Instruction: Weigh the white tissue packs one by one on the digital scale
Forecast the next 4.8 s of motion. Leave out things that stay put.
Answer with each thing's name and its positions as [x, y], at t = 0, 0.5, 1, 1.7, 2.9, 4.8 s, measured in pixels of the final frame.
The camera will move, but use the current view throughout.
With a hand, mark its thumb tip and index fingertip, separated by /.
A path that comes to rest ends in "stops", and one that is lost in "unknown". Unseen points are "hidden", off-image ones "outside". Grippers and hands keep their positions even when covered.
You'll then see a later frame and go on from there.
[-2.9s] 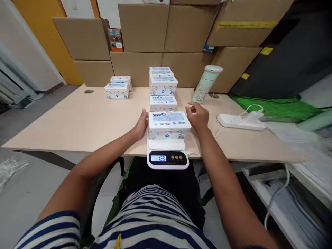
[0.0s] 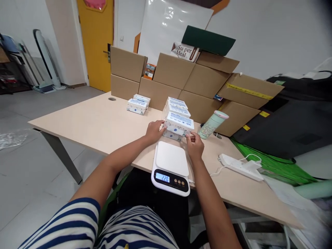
left hand: [166, 127]/[165, 122] [165, 129]/[166, 124] [165, 124]/[166, 124] [161, 127]/[167, 126] [161, 127]/[166, 125] [141, 116]/[140, 104]
right hand: [187, 134]/[189, 133] [190, 132]/[188, 136] [189, 132]/[187, 132] [184, 134]/[180, 131] [182, 135]/[179, 134] [191, 135]/[199, 125]

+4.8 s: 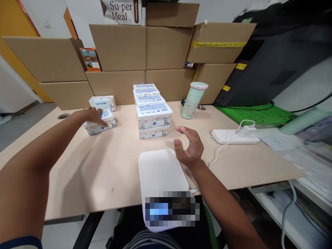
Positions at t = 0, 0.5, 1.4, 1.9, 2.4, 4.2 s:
white tissue pack: [100, 122] [120, 174] [170, 174] stops
left hand: [109, 127]/[102, 112] [133, 180]/[118, 136] [143, 246]/[139, 247] outside [150, 230]/[147, 234] unknown
right hand: [174, 140]/[179, 127] [180, 139]/[192, 119] [197, 122]/[172, 126] [210, 124]/[189, 124] [202, 124]/[182, 121] [200, 125]/[183, 124]

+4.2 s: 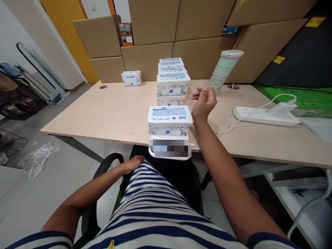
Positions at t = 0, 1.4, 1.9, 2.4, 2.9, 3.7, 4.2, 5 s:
white tissue pack: [170, 120] [170, 120] [170, 120] [170, 120] [175, 114] [168, 105] [169, 106] [170, 103]
right hand: [208, 86]/[194, 89] [206, 85]/[196, 95] [206, 85]/[196, 94] [216, 105]/[204, 101] [188, 123]/[197, 92] [175, 109]/[177, 99] [175, 112]/[177, 101] [184, 105]/[185, 95]

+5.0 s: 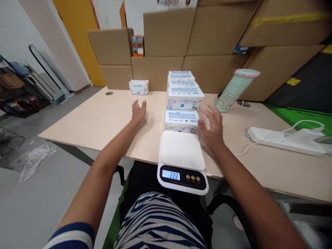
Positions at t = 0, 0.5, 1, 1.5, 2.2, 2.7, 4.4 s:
white tissue pack: [139, 87] [138, 83] [135, 94] [128, 109] [179, 137] [182, 139] [186, 136]
left hand: [145, 100]/[138, 98] [147, 89]/[141, 77] [147, 91]/[145, 77] [135, 116]/[136, 99] [184, 150]/[193, 122] [205, 137]/[204, 114] [151, 107]/[154, 109]
right hand: [199, 121]/[199, 110] [216, 121]/[242, 106] [217, 126]/[242, 108] [223, 118]/[245, 102] [224, 113]/[234, 99] [227, 112]/[233, 100] [226, 131]/[220, 126]

